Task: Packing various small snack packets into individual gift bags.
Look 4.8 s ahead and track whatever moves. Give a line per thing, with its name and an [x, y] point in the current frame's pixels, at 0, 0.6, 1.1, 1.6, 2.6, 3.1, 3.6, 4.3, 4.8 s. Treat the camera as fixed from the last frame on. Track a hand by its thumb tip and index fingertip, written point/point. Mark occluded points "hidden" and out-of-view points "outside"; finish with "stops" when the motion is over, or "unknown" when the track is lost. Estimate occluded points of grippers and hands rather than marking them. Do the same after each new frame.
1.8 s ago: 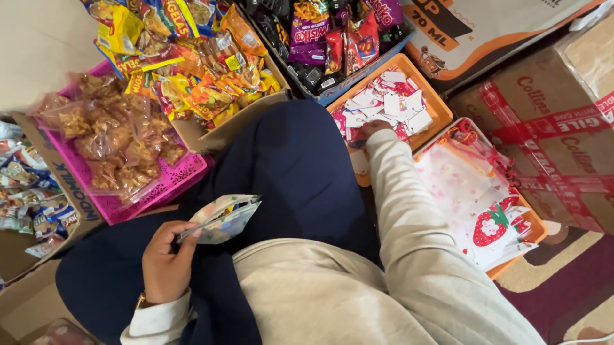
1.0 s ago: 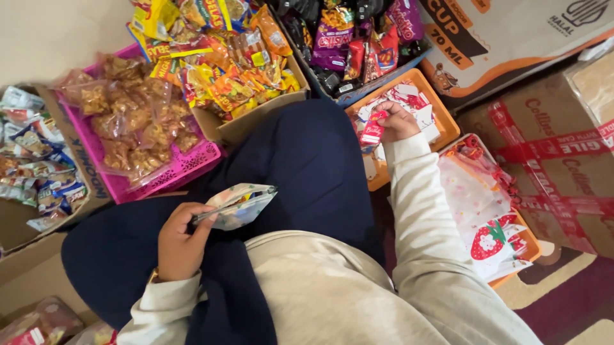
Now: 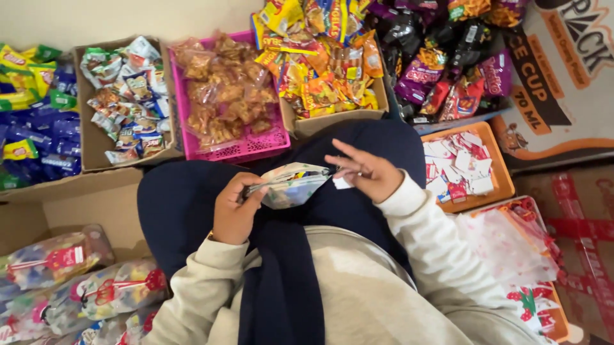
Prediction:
patterned gift bag with black drawstring: [293, 185] [296, 186] [304, 184] [311, 186] [287, 196] [291, 203] [291, 201] [292, 202] [288, 185]
left hand: [265, 188]/[264, 184] [272, 193]/[272, 187] [270, 202]/[271, 195] [261, 230]/[244, 248] [262, 172]/[282, 165] [279, 187]/[300, 178] [280, 185]/[285, 148] [287, 193]/[291, 166] [245, 168]/[255, 159]
right hand: [347, 179]/[337, 140] [332, 173]/[333, 165] [360, 144]/[363, 132] [397, 117]/[404, 114] [295, 181]/[284, 178] [284, 211]/[280, 202] [306, 201]/[308, 201] [306, 190]/[296, 192] [362, 148]/[347, 160]

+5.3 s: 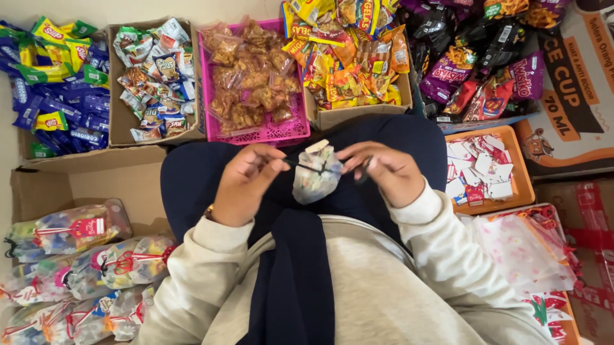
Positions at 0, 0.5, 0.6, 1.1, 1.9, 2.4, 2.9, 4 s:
patterned gift bag with black drawstring: [316, 175] [319, 182] [322, 181] [333, 176] [310, 186] [288, 182] [300, 192] [107, 235]
red and white gift tag: hidden hidden hidden [347, 160] [326, 162] [296, 183] [299, 211] [112, 240]
left hand: [281, 163]/[283, 153] [318, 189]/[300, 153] [330, 196]/[317, 161] [321, 180]/[327, 162] [306, 191]/[309, 148] [285, 180]/[281, 142] [293, 218]/[289, 169] [99, 247]/[84, 241]
right hand: [369, 160]/[352, 166] [333, 170]/[327, 163] [330, 175]/[326, 166] [349, 155]/[353, 143] [338, 163]/[334, 158] [326, 201]/[323, 192] [311, 218]/[306, 177] [378, 139]/[365, 131]

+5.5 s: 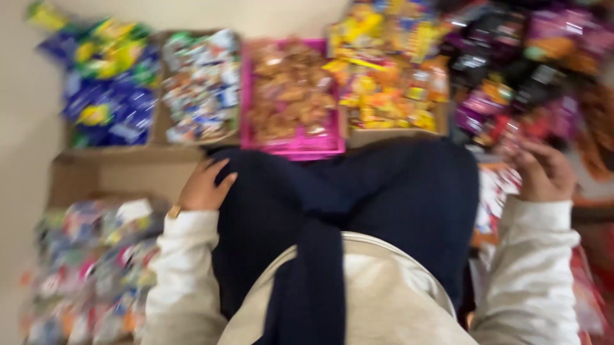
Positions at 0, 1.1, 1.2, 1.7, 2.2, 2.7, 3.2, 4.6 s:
daisy gift bag with orange drawstring: hidden [512, 295] [516, 291] [588, 272] [536, 161] [381, 170] [348, 172] [339, 196]
left hand: [233, 178]/[226, 162] [214, 163]/[195, 160] [212, 166]/[195, 159] [234, 169]/[220, 153] [315, 190]/[319, 163] [338, 188]/[337, 172] [298, 177]/[303, 173] [325, 211]/[332, 195]
right hand: [527, 159]/[528, 148] [548, 299]/[559, 293] [551, 299]/[555, 298] outside [582, 207]/[599, 206] [446, 176]/[460, 165] [394, 184]/[403, 172] [337, 226]/[341, 202]

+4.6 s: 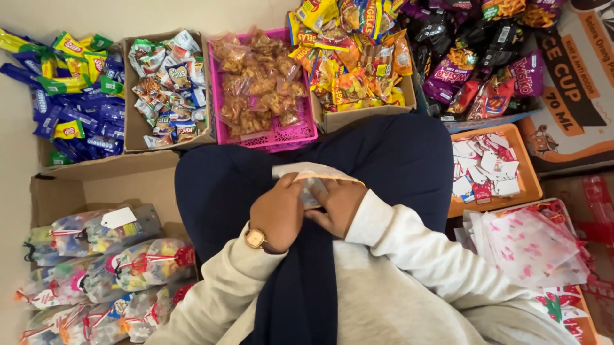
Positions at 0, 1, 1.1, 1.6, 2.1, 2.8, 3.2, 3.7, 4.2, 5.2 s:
daisy gift bag with orange drawstring: [313, 184] [303, 184] [299, 185] [303, 175] [314, 174] [323, 194] [312, 205] [307, 192] [307, 198] [311, 185]
red snack packet: [492, 96] [492, 96] [491, 99] [488, 101] [462, 103] [356, 155] [337, 159] [314, 173] [308, 183] hidden
left hand: [298, 201]/[303, 184] [281, 192]/[297, 159] [277, 194]/[290, 161] [284, 184]/[297, 151] [296, 182]/[309, 148] [333, 199]/[320, 164] [322, 187]/[321, 188] [304, 196]/[302, 163] [291, 210]/[295, 165] [314, 221]/[334, 179]
right hand: [313, 214]/[315, 190] [491, 88]/[492, 89] [510, 105]/[510, 83] [489, 104]/[502, 95] [448, 121]/[474, 84] [373, 161]/[364, 137] [351, 149]/[351, 137] [325, 190]/[346, 144] [335, 192]/[328, 184] [320, 200]/[310, 198]

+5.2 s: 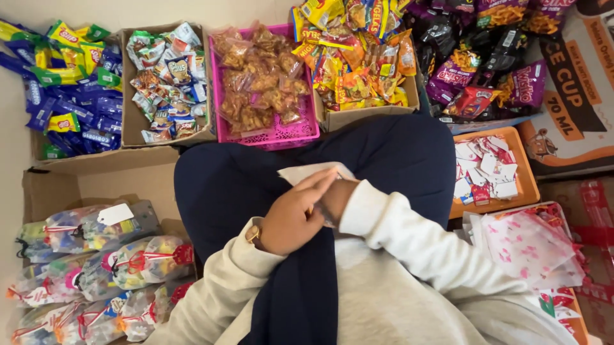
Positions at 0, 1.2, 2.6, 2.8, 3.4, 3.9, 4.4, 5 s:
daisy gift bag with orange drawstring: [315, 180] [324, 170] [338, 198] [328, 195] [317, 201] [331, 180] [335, 182] [341, 179]
red snack packet: hidden [311, 162] [310, 184] [313, 185] [319, 189] [323, 192] hidden hidden
yellow and orange Rp1000 snack packet: hidden [367, 83] [342, 170] [331, 172] [316, 192] [343, 162] [336, 171] [332, 182]
left hand: [318, 216]/[339, 173] [295, 186]/[310, 149] [310, 199]/[320, 158] [307, 203]/[315, 167] [302, 201]/[320, 167] [323, 201]/[315, 171] [327, 163]/[318, 147] [320, 177]/[317, 167]
right hand: [324, 195]/[313, 193] [364, 93]/[373, 68] [354, 159]/[349, 154] [334, 168]/[329, 156] [322, 205]/[319, 183] [358, 181]/[351, 159] [347, 187]/[344, 164] [352, 191]/[333, 176]

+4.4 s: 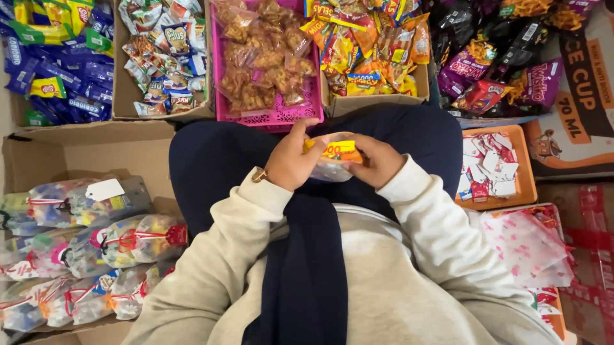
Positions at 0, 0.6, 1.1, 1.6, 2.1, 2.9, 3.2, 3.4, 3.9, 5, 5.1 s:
daisy gift bag with orange drawstring: [332, 163] [339, 160] [341, 157] [326, 170] [318, 169] [323, 159] [319, 166] [320, 164] [314, 153] [284, 126] [282, 125]
red snack packet: hidden hidden hidden hidden hidden hidden hidden hidden [307, 149] [283, 116] [280, 115]
yellow and orange Rp1000 snack packet: [334, 151] [329, 163] [323, 174] [315, 194] [320, 181] [328, 157] [327, 168] [324, 166] [314, 163] [285, 131] [283, 130]
left hand: [326, 143]/[317, 125] [318, 157]/[314, 146] [318, 161]/[325, 162] [318, 181]/[324, 154] [311, 200]/[323, 155] [305, 188]/[323, 145] [307, 188]/[325, 143] [301, 178]/[320, 147] [273, 164]/[285, 134] [175, 116]/[159, 104] [174, 115]/[158, 101]
right hand: [344, 168]/[342, 144] [349, 173]/[331, 157] [332, 176]/[328, 168] [322, 183]/[321, 174] [310, 181]/[313, 170] [324, 202]/[321, 189] [347, 177]/[335, 156] [354, 173]/[335, 148] [337, 169]/[325, 129] [310, 139]/[295, 100] [309, 138]/[293, 99]

